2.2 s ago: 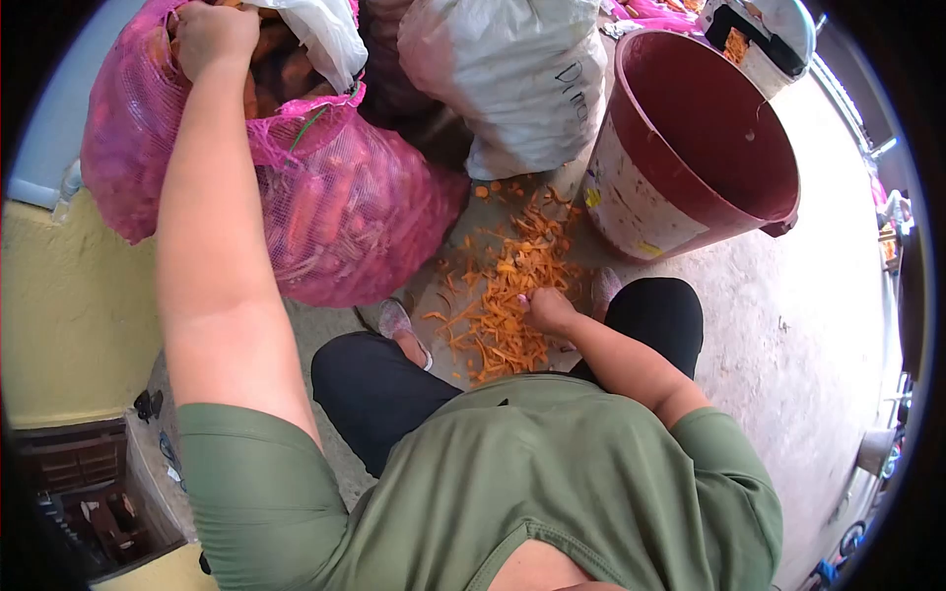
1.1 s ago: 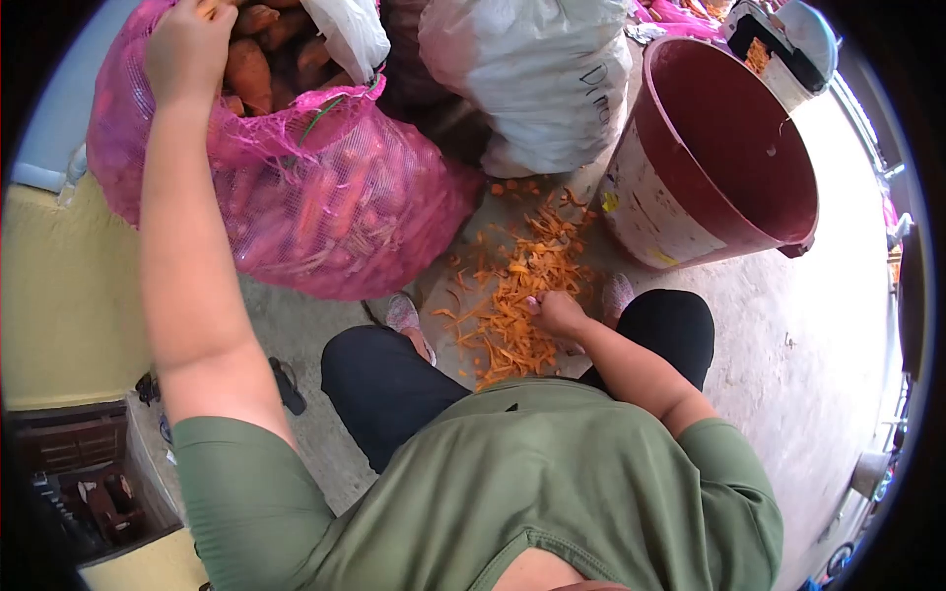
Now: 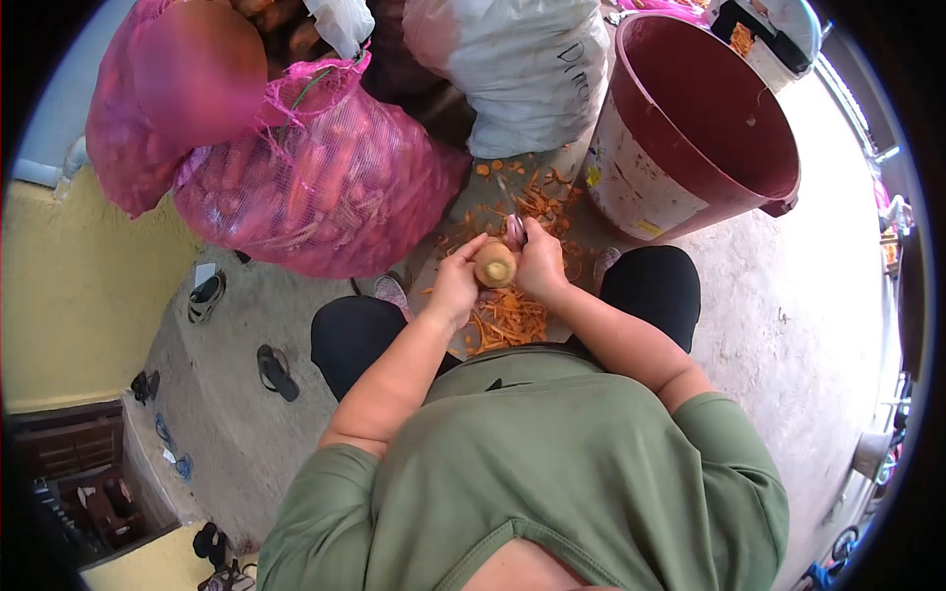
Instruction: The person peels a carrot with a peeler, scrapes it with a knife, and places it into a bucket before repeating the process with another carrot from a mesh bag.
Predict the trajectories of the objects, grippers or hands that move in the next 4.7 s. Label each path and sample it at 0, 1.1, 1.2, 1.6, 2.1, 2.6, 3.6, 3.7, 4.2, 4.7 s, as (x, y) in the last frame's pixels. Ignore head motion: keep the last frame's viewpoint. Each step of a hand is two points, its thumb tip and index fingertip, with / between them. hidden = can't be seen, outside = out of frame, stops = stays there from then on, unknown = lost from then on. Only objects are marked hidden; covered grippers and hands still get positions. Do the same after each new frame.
thick tapered orange carrot: (495, 266) (482, 276) (485, 273) (489, 279) (493, 288) stops
pink Y-shaped peeler: (514, 232) (541, 208) (510, 258) (564, 196) (553, 204) (530, 218) (551, 212) (544, 215) (530, 226) (535, 220)
black-handled knife: (511, 210) (591, 186) (554, 213) (606, 192) (597, 181) (574, 190) (594, 187) (589, 190) (574, 195) (577, 193)
left hand: (486, 259)/(487, 238) (473, 251)/(497, 261) (480, 247)/(506, 258) (479, 255)/(505, 266) (482, 261)/(509, 273) (482, 259)/(507, 271) (484, 263)/(507, 276) (477, 257)/(500, 270) (478, 258)/(506, 268) (485, 261)/(512, 272)
right hand: (510, 236)/(518, 234) (566, 180)/(564, 186) (529, 215)/(525, 218) (586, 176)/(585, 177) (575, 182)/(580, 177) (550, 191)/(556, 180) (570, 186)/(577, 180) (562, 190)/(568, 183) (548, 197)/(552, 191) (556, 189)/(561, 185)

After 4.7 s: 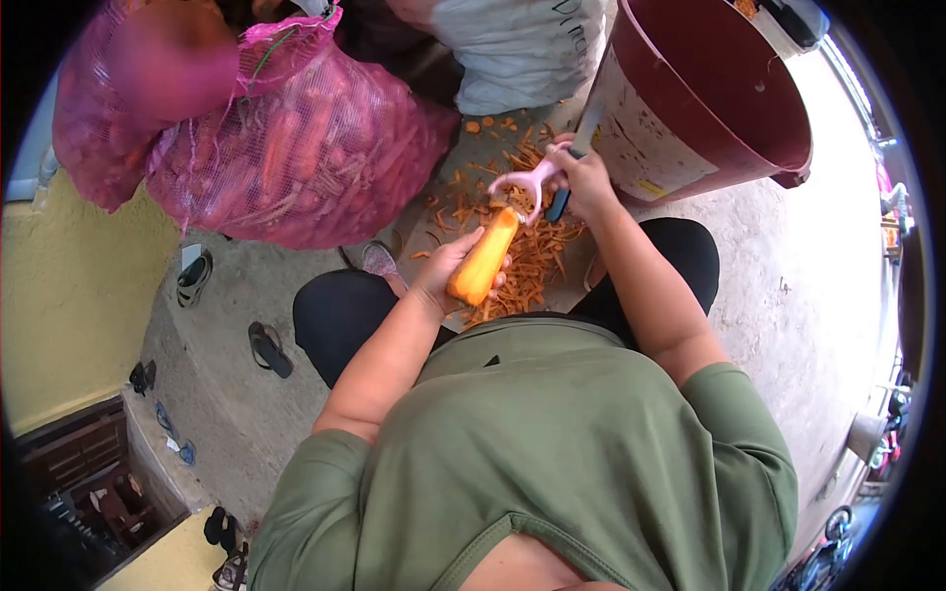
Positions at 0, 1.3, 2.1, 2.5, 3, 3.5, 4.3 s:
pink Y-shaped peeler: (532, 180) (492, 245) (555, 171) (527, 185) (510, 210) (507, 218) (540, 167)
black-handled knife: (578, 151) (527, 180) (606, 153) (573, 161) (553, 170) (546, 173) (591, 154)
left hand: (478, 226)/(508, 237) (473, 225)/(499, 236) (472, 233)/(500, 246) (473, 233)/(501, 249) (474, 232)/(501, 247) (472, 233)/(502, 249) (459, 221)/(494, 226)
right hand: (555, 146)/(561, 142) (499, 198)/(501, 187) (578, 148)/(583, 145) (544, 159)/(555, 152) (524, 178)/(529, 167) (516, 182)/(524, 169) (562, 152)/(567, 144)

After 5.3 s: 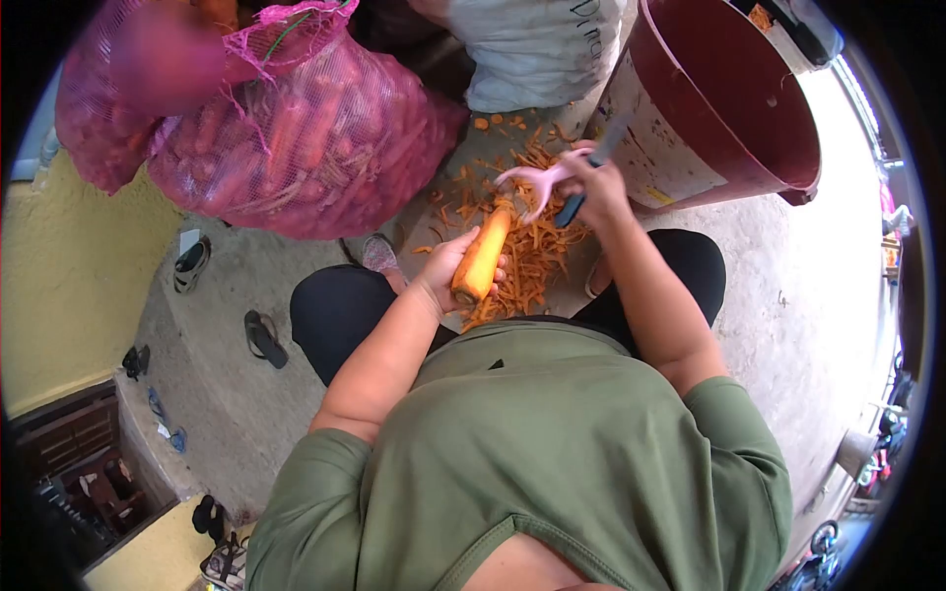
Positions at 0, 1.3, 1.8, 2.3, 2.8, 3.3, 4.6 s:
thick tapered orange carrot: (482, 256) (478, 250) (481, 256) (483, 257) (486, 262) (468, 245) (507, 245)
pink Y-shaped peeler: (541, 180) (540, 183) (531, 194) (503, 245) (548, 179) (557, 274) (528, 266)
black-handled knife: (596, 160) (593, 159) (583, 166) (541, 184) (600, 157) (515, 204) (544, 189)
left hand: (476, 226)/(504, 238) (472, 221)/(498, 238) (474, 225)/(504, 242) (477, 223)/(509, 244) (489, 237)/(512, 249) (481, 252)/(471, 231) (492, 260)/(500, 234)
right hand: (567, 156)/(576, 148) (564, 159)/(571, 149) (554, 168)/(561, 159) (517, 210)/(514, 192) (574, 155)/(581, 149) (528, 229)/(528, 221) (526, 200)/(524, 203)

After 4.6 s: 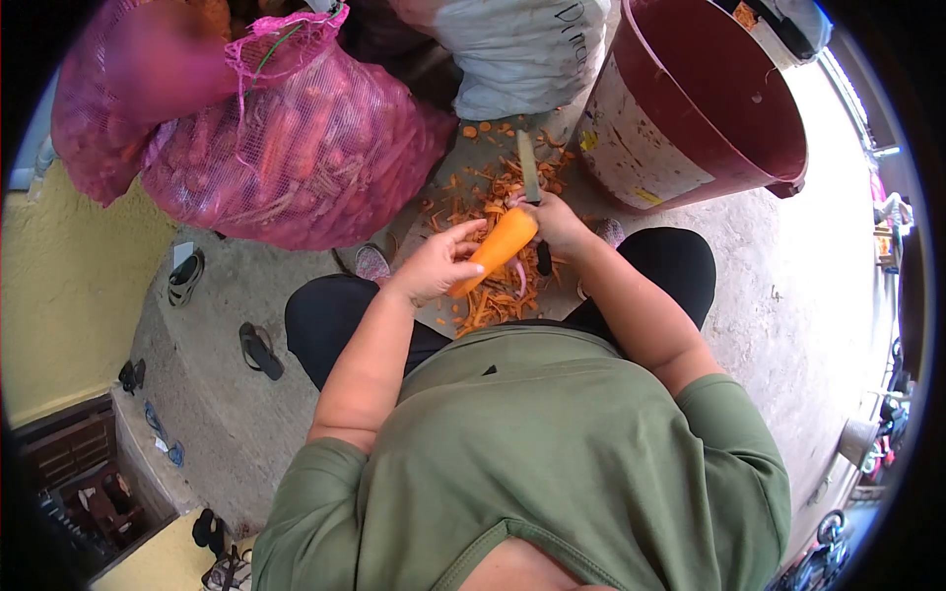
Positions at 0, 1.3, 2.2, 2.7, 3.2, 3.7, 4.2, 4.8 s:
thick tapered orange carrot: (497, 248) (473, 239) (470, 234) (506, 258) (488, 240) (481, 244) (462, 227) (471, 255)
pink Y-shaped peeler: (519, 269) (528, 293) (553, 291) (554, 286) (542, 292) (543, 296) (533, 298) (524, 266)
black-handled knife: (532, 192) (483, 229) (492, 239) (497, 225) (487, 223) (477, 222) (475, 232) (514, 218)
left hand: (482, 263)/(490, 238) (481, 260)/(465, 244) (479, 258)/(473, 233) (503, 278)/(496, 252) (489, 254)/(478, 230) (480, 260)/(470, 240) (482, 243)/(474, 224) (483, 266)/(488, 241)
right hand: (515, 204)/(513, 207) (508, 253)/(500, 239) (521, 246)/(516, 241) (524, 237)/(524, 233) (530, 241)/(529, 236) (518, 248)/(519, 241) (504, 243)/(503, 239) (510, 223)/(513, 216)

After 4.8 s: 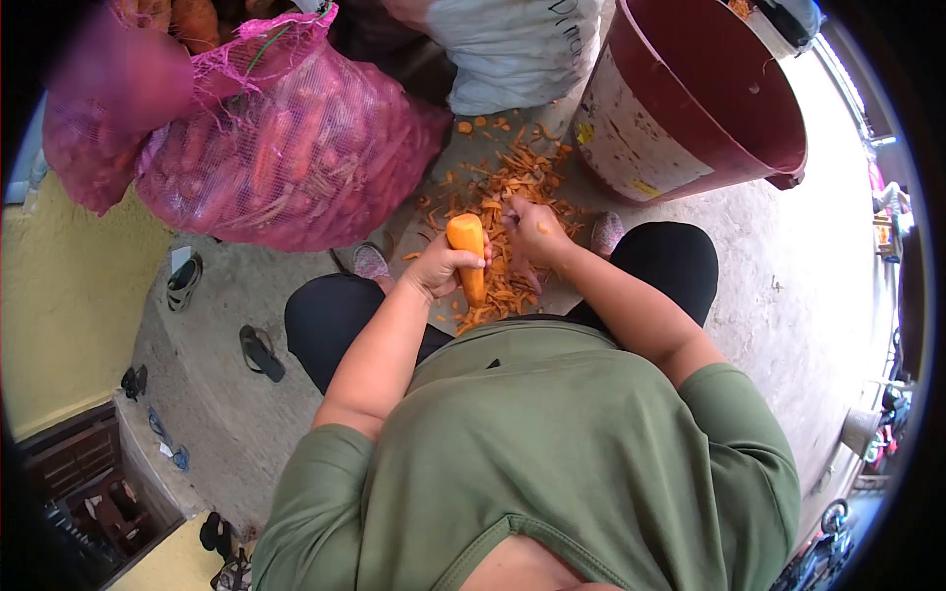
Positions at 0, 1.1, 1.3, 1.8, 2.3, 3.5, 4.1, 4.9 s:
thick tapered orange carrot: (469, 254) (766, 18) (715, 73) hidden hidden hidden hidden hidden
long orange carrot: hidden hidden hidden hidden hidden (483, 233) (487, 255) (482, 264)
pink Y-shaped peeler: (523, 263) (554, 278) (562, 280) (558, 281) (560, 280) (525, 192) (558, 154) (497, 244)
black-handled knife: (511, 214) hidden hidden hidden hidden (618, 139) (617, 124) (543, 170)
left hand: (481, 265)/(486, 239) outside outside unknown
right hand: (508, 220)/(510, 213) (542, 239)/(543, 235) (545, 239)/(544, 232) (539, 237)/(537, 232) (538, 236)/(539, 231) (551, 152)/(572, 130) (578, 125)/(589, 121) (497, 194)/(511, 178)

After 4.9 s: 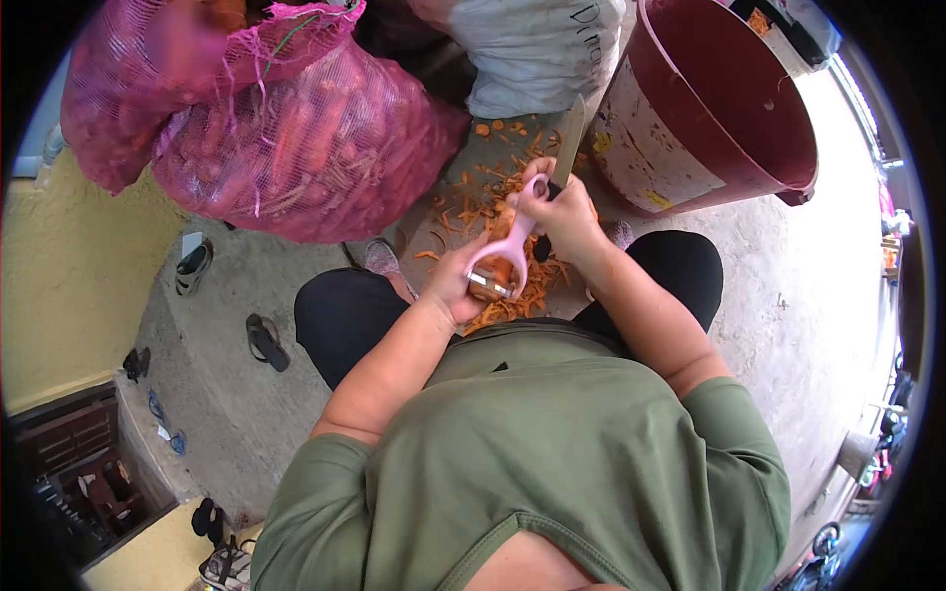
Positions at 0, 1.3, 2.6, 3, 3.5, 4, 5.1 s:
pink Y-shaped peeler: (511, 244) (525, 238) (560, 192) (575, 181) (557, 197) (543, 222) (521, 258)
black-handled knife: (560, 174) (579, 163) (605, 155) (606, 153) (608, 151) (600, 159) (573, 179)
left hand: (478, 231)/(505, 238) (495, 232)/(517, 241) (494, 240)/(520, 255) (493, 244)/(519, 257) (493, 244)/(520, 257) (491, 236)/(519, 253) (496, 238)/(518, 249)
right hand: (514, 195)/(528, 180) (528, 186)/(544, 177) (577, 153)/(586, 149) (587, 152)/(595, 148) (573, 158)/(581, 153) (550, 174)/(560, 167) (518, 197)/(532, 189)

